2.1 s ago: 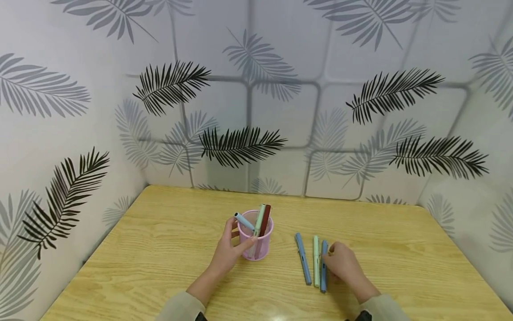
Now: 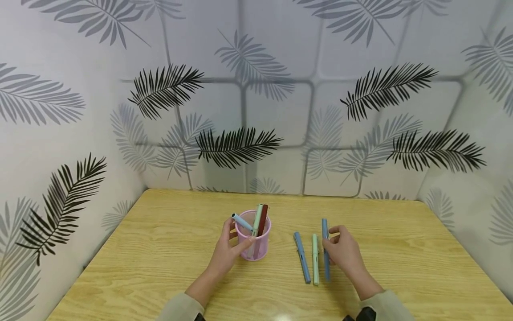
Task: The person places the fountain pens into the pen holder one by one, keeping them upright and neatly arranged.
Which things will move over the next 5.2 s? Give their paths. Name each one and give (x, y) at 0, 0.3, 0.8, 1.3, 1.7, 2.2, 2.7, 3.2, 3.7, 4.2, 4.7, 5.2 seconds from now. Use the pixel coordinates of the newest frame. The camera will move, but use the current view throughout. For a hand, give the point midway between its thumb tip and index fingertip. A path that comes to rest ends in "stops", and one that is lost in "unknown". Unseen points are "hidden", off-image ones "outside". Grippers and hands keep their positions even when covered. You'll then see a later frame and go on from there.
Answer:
blue fountain pen: (326, 250) (322, 243) (316, 232) (305, 222) (297, 210) (288, 202) (276, 201) (271, 209) (269, 218) (263, 229) stops
right hand: (322, 230) (320, 224) (314, 216) (305, 207) (297, 197) (289, 191) (279, 190) (274, 197) (273, 208) (275, 216) (280, 218) (291, 221)

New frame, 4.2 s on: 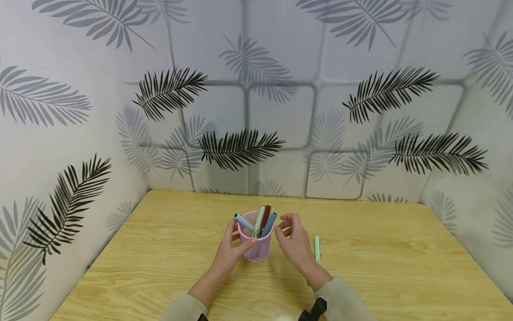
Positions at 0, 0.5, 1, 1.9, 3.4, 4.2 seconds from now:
right hand: (278, 218) (282, 220) (293, 222) (307, 226) (313, 240) (314, 246)

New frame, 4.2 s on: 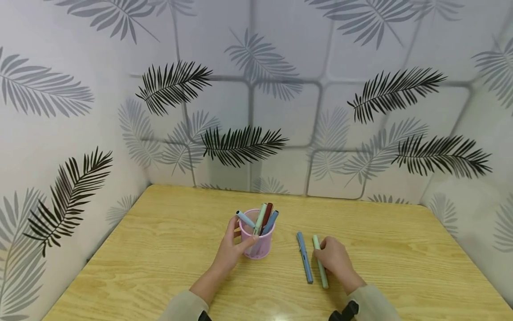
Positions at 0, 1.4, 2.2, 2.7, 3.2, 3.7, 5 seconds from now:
pale green fountain pen: (320, 261) (311, 246) (295, 225) (288, 213) (283, 204) (277, 207) (256, 232)
right hand: (315, 245) (307, 227) (293, 209) (288, 200) (284, 194) (279, 197) (272, 219)

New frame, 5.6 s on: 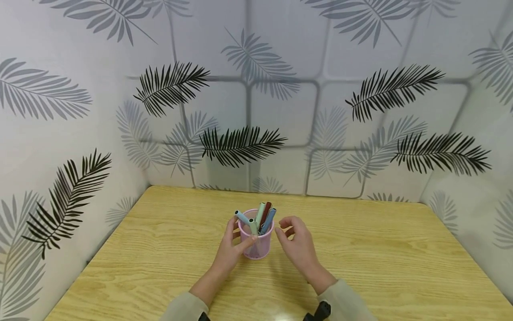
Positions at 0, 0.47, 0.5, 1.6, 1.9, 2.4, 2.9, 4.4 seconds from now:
blue fountain pen: (307, 269) (307, 269) (307, 269) (307, 269) (301, 258) (300, 257) (301, 255) (302, 251)
right hand: (278, 221) (285, 227) (285, 227) (299, 237) (299, 238) (298, 241) (300, 242) (297, 228)

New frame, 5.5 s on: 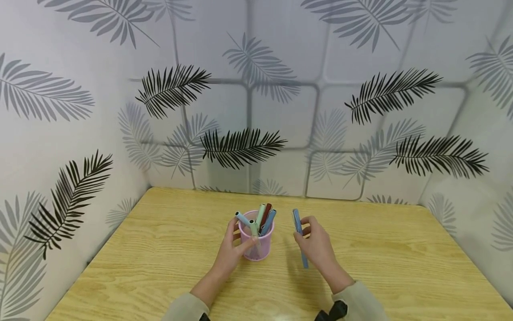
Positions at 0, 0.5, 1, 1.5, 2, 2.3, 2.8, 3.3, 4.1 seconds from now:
blue fountain pen: (301, 238) (296, 231) (292, 223) (288, 214) (281, 206) (278, 207) (272, 214) (271, 218) (253, 233)
right hand: (295, 223) (291, 216) (290, 210) (286, 203) (282, 198) (278, 198) (272, 205) (272, 209) (275, 215)

